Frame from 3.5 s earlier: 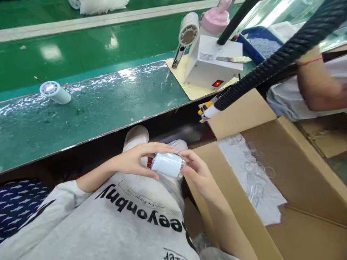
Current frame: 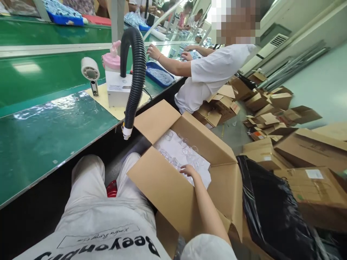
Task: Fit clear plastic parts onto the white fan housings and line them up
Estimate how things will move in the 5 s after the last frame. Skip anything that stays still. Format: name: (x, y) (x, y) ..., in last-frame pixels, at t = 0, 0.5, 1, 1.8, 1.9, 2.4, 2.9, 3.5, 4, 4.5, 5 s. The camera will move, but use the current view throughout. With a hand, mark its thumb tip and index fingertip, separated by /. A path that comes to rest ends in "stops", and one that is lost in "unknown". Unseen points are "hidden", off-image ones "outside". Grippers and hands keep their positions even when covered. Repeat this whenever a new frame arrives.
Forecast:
white fan housing: outside outside outside (78, 186) (77, 187) (80, 187) (81, 184) (79, 190) (120, 152) (119, 153) (102, 183)
clear plastic sleeve: hidden hidden hidden (108, 165) (109, 166) (102, 180) (103, 179) (99, 185) (128, 153) (127, 154) (115, 180)

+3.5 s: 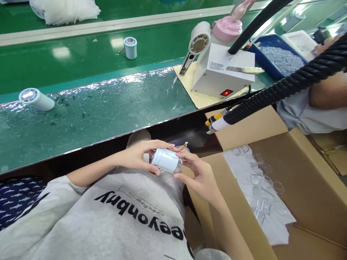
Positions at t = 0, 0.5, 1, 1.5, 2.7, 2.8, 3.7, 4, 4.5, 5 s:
white fan housing: (165, 160) (194, 140) (192, 141) (183, 165) (182, 168) (182, 169) (156, 137) (151, 141) (174, 153) (164, 145)
clear plastic sleeve: (172, 162) (195, 144) (196, 145) (189, 167) (188, 171) (189, 173) (209, 176) outside hidden hidden
left hand: (161, 176)/(178, 148) (198, 140)/(196, 131) (193, 145)/(193, 131) (176, 180)/(198, 154) (171, 183)/(197, 161) (171, 183)/(196, 162) (155, 136)/(159, 128) (158, 127)/(158, 137) (183, 143)/(182, 150) (172, 135)/(169, 142)
right hand: (172, 173)/(174, 156) (192, 150)/(199, 143) (191, 153)/(197, 143) (187, 180)/(195, 162) (202, 162)/(185, 166) (202, 161)/(184, 167) (235, 181)/(211, 174) outside (313, 251)/(302, 251) (275, 186)/(274, 196)

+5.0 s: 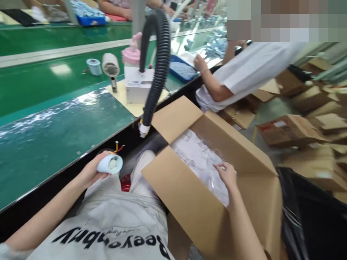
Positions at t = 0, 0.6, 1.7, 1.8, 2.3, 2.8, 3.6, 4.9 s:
white fan housing: (110, 164) (114, 173) (121, 178) (120, 180) (121, 181) (122, 181) (122, 178) hidden
clear plastic sleeve: (220, 170) (133, 167) (128, 178) (127, 180) (127, 180) (127, 182) (124, 178) hidden
left hand: (113, 152)/(117, 159) (122, 171)/(124, 167) (116, 198)/(127, 164) (115, 199)/(127, 165) (114, 201)/(125, 167) (113, 203)/(126, 170) (115, 192)/(125, 164) unknown
right hand: (209, 158)/(212, 165) (132, 173)/(128, 174) (123, 192)/(126, 173) (122, 193)/(126, 172) (125, 183)/(129, 170) (127, 171)/(128, 177) (128, 186)/(122, 176) unknown

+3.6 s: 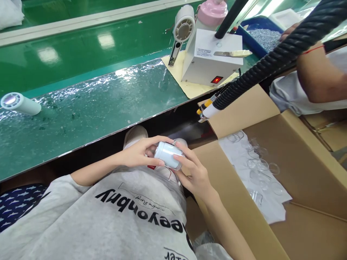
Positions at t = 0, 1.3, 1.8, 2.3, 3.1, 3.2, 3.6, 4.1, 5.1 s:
white fan housing: (169, 155) hidden (98, 48) stops
white fan housing: (21, 104) (21, 104) (21, 104) (78, 104) (153, 145) (154, 146) (159, 151) (161, 148) (180, 144)
clear plastic sleeve: (170, 156) hidden (99, 50) stops
clear plastic sleeve: hidden hidden hidden (204, 155) (168, 151) (169, 149) (171, 150) (170, 150) (181, 146)

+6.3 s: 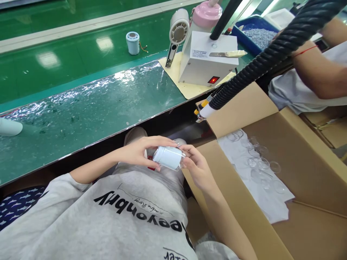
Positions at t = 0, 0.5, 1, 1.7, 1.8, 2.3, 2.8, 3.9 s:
left hand: (162, 174)/(179, 148) (161, 177)/(180, 151) (163, 172)/(176, 148) (160, 174)/(179, 146) (161, 175)/(179, 147) (162, 173)/(175, 141) (159, 181)/(173, 143) (161, 179)/(173, 147)
right hand: (182, 156)/(177, 150) (184, 148)/(170, 158) (179, 153)/(171, 158) (177, 175)/(171, 153) (175, 175)/(171, 153) (171, 178)/(180, 144) (172, 172)/(177, 160) (170, 181)/(177, 154)

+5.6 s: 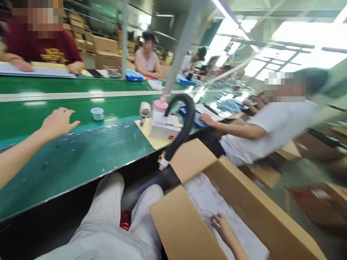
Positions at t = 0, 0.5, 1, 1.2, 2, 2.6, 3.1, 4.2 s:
white fan housing: hidden hidden (40, 164) (88, 184) (121, 195) (124, 195) (124, 199) (126, 203)
clear plastic sleeve: hidden hidden hidden (129, 195) (137, 197) (138, 198) (137, 202) (138, 206)
left hand: (84, 117)/(74, 113) (21, 158)/outside (60, 148)/(66, 158) (111, 166)/(112, 178) (131, 214)/(136, 189) (129, 210)/(139, 185) (126, 221)/(141, 188) (125, 225)/(142, 193)

